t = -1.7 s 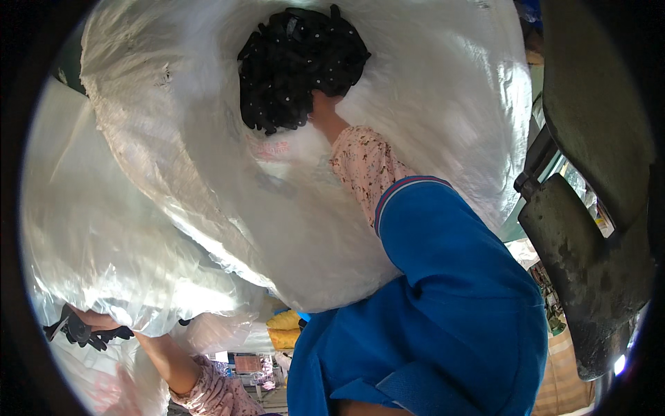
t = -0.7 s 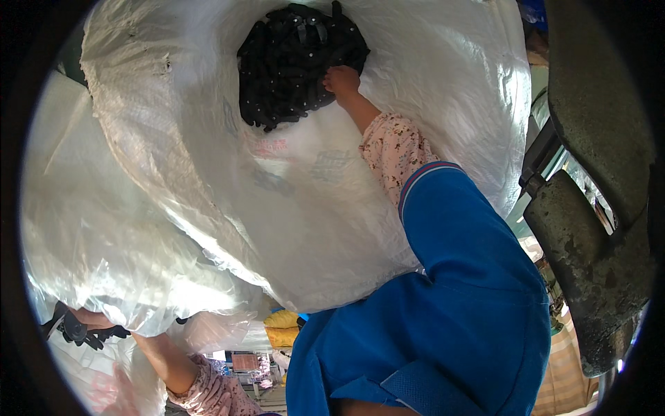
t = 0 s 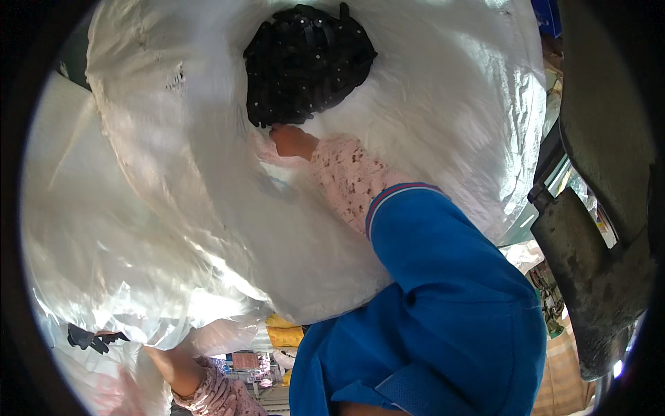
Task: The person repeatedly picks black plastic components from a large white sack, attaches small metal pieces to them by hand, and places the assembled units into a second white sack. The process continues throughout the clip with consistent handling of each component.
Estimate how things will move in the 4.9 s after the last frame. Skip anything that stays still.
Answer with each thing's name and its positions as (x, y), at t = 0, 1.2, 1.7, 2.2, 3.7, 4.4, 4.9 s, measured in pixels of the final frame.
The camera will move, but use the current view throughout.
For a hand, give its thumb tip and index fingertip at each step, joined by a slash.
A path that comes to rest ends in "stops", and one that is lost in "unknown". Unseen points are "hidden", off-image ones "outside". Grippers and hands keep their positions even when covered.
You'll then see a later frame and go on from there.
handful of black plastic arms: (89, 339) (87, 336) (89, 334) (89, 335) hidden (70, 228) (103, 308)
left hand: (133, 330)/(102, 319) (101, 269)/(78, 257) (100, 265)/(79, 252) (105, 283)/(85, 269) (114, 311)/(99, 295) (62, 227)/(55, 207) (125, 317)/(92, 290)
right hand: (278, 144)/(274, 141) (292, 90)/(289, 78) (305, 130)/(297, 123) (316, 71)/(308, 52) (280, 32)/(284, 29) (315, 110)/(311, 89) (387, 241)/(360, 218)

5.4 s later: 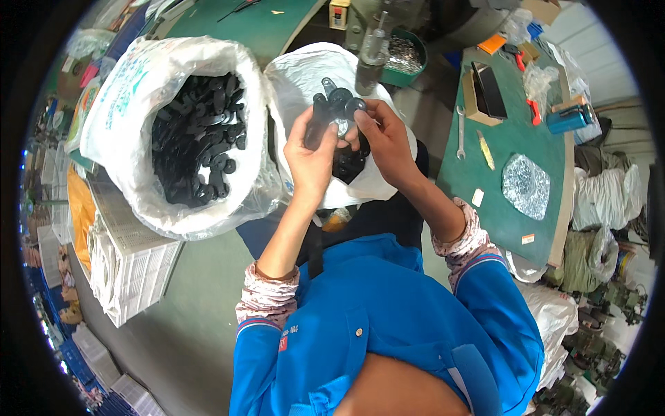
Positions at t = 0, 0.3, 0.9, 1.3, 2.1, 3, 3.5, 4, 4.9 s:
handful of black plastic arms: (328, 112) (327, 110) (324, 114) (334, 124) (314, 132) (334, 128) hidden hidden hidden
black plastic hinge arm: (356, 108) (387, 89) (376, 32) (376, 32) hidden hidden hidden hidden hidden
black plastic hinge arm: hidden hidden hidden (360, 105) (386, 24) (367, 27) hidden hidden hidden
black plastic hinge arm: hidden hidden hidden hidden hidden (368, 127) (361, 110) (373, 60) (383, 28)
left hand: (334, 129)/(323, 107) (341, 124)/(332, 106) (334, 119)/(326, 104) (347, 129)/(345, 114) (324, 131)/(325, 120) (346, 123)/(351, 113) (364, 122)/(359, 96) (361, 58)/(363, 57) (322, 54)/(332, 57)
right hand: (356, 116)/(352, 112) (393, 90)/(392, 85) (388, 38)/(380, 32) (378, 133)/(355, 129) (397, 4)/(386, 10) (402, 135)/(389, 113) (390, 125)/(384, 126) (398, 83)/(393, 85) (414, 72)/(406, 67)

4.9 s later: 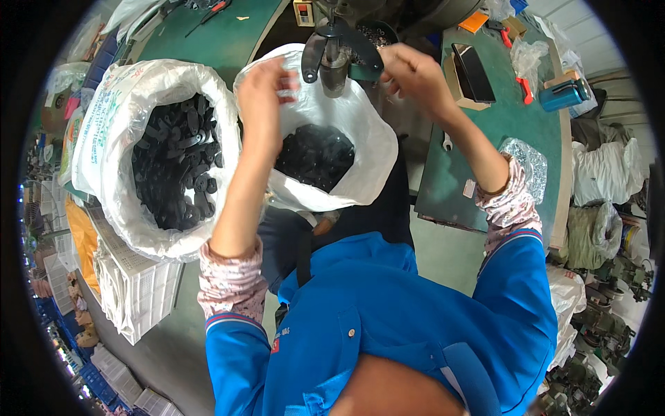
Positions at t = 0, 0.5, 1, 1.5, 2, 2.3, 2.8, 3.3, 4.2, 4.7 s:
handful of black plastic arms: hidden hidden hidden hidden hidden hidden hidden (150, 146) (167, 169) (231, 177)
left hand: (280, 63)/(293, 62) (327, 198)/(331, 190) (335, 199)/(340, 187) (215, 115)/(175, 101) (192, 106)/(186, 96) (186, 107)/(184, 98) (189, 139)/(193, 115) (157, 137)/(140, 137) (171, 170)/(170, 168) (241, 169)/(247, 154)
right hand: (382, 64)/(374, 59) (402, 107)/(391, 91) (404, 102)/(398, 89) (366, 94)/(358, 76) (375, 152)/(366, 144) (376, 159)/(368, 148) (363, 156)/(353, 146) (364, 152)/(354, 141) (329, 162)/(316, 153) (272, 146)/(265, 146)

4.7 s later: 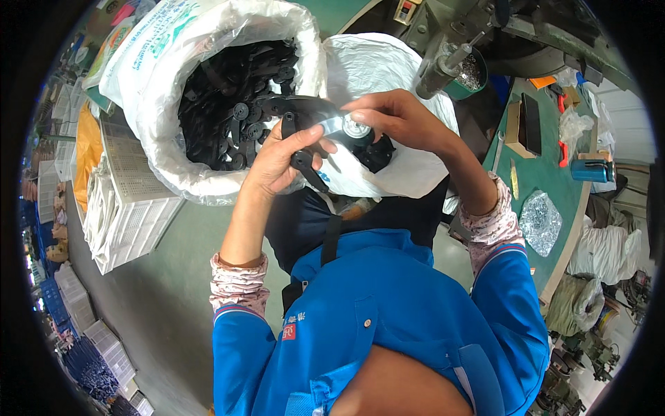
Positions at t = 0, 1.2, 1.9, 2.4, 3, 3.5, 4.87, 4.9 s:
handful of black plastic arms: (301, 130) (392, 132) (397, 144) (378, 132) (368, 119) (356, 135) (381, 124) (382, 125)
black plastic hinge arm: hidden (436, 104) (465, 111) (475, 69) (465, 49) (465, 49) hidden hidden
black plastic hinge arm: hidden hidden hidden hidden hidden (461, 107) (456, 42) (454, 40)
left hand: (319, 126)/(325, 115) (407, 135)/(407, 128) (395, 144)/(411, 138) (360, 113)/(377, 107) (361, 100)/(363, 95) (351, 116)/(351, 109) (391, 113)/(389, 110) (392, 113)/(389, 110)
right hand: (356, 117)/(345, 114) (431, 106)/(419, 90) (475, 95)/(441, 71) (489, 70)/(479, 51) (470, 78)/(454, 68) (471, 96)/(455, 86) (472, 33)/(462, 32) (470, 37)/(461, 34)

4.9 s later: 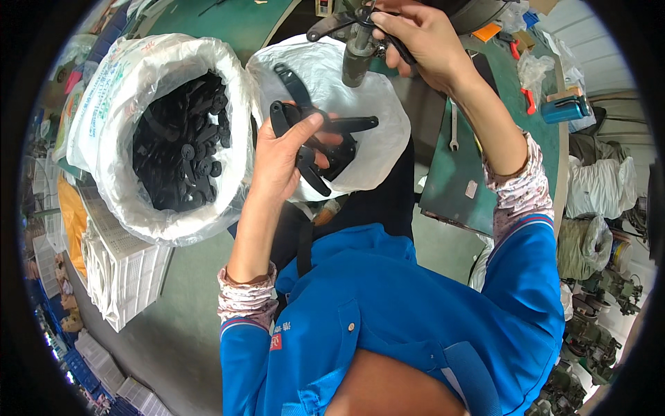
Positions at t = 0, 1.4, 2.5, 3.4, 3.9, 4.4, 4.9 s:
handful of black plastic arms: (311, 128) (326, 130) (332, 139) (332, 158) hidden hidden hidden
black plastic hinge arm: hidden hidden (367, 100) (371, 23) hidden hidden hidden
black plastic hinge arm: hidden hidden hidden hidden (356, 130) (397, 124) (398, 126)
left hand: (317, 114)/(316, 111) (321, 115)/(328, 103) (353, 140)/(355, 135) (328, 121)/(337, 109) (308, 110)/(294, 93) (208, 114)/(206, 76) (187, 104)/(179, 83)
right hand: (377, 10)/(370, 11) outside/(371, 1) (375, 109)/(359, 94) (390, 33)/(378, 30) (358, 147)/(357, 146) (396, 134)/(394, 134) (396, 135)/(394, 137)

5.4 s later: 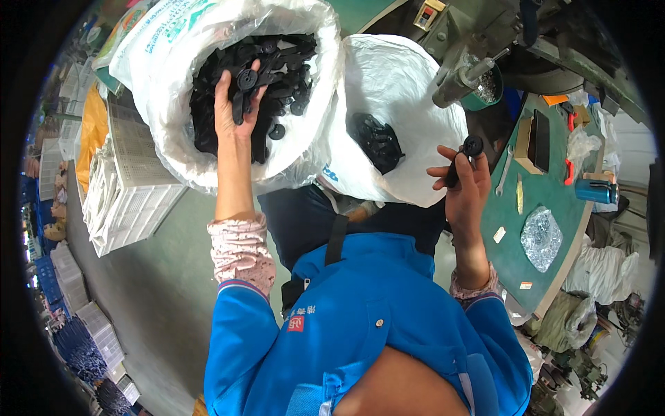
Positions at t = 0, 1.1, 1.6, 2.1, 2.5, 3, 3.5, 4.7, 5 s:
black plastic hinge arm: (465, 156) (441, 119) (492, 61) (489, 65) hidden hidden hidden hidden hidden
handful of black plastic arms: (250, 85) (392, 98) (409, 118) (411, 134) (418, 162) (417, 161) (411, 146) (405, 158) (422, 187)
black plastic hinge arm: hidden hidden hidden hidden (487, 118) (482, 103) (485, 62) hidden hidden
black plastic hinge arm: hidden hidden hidden hidden hidden hidden hidden (470, 150) (446, 150)
left hand: (228, 73)/(241, 63) (410, 98)/(393, 74) (421, 116)/(411, 91) (424, 133)/(421, 110) (431, 164)/(438, 144) (429, 155)/(431, 131) (423, 130)/(423, 113) (413, 137)/(411, 143) (436, 172)/(444, 167)
right hand: (461, 157)/(460, 148) (447, 126)/(449, 119) (525, 32)/(510, 36) (463, 118)/(461, 92) (485, 132)/(476, 102) (496, 109)/(488, 91) (490, 83)/(472, 70) (486, 149)/(470, 137) (456, 143)/(423, 141)

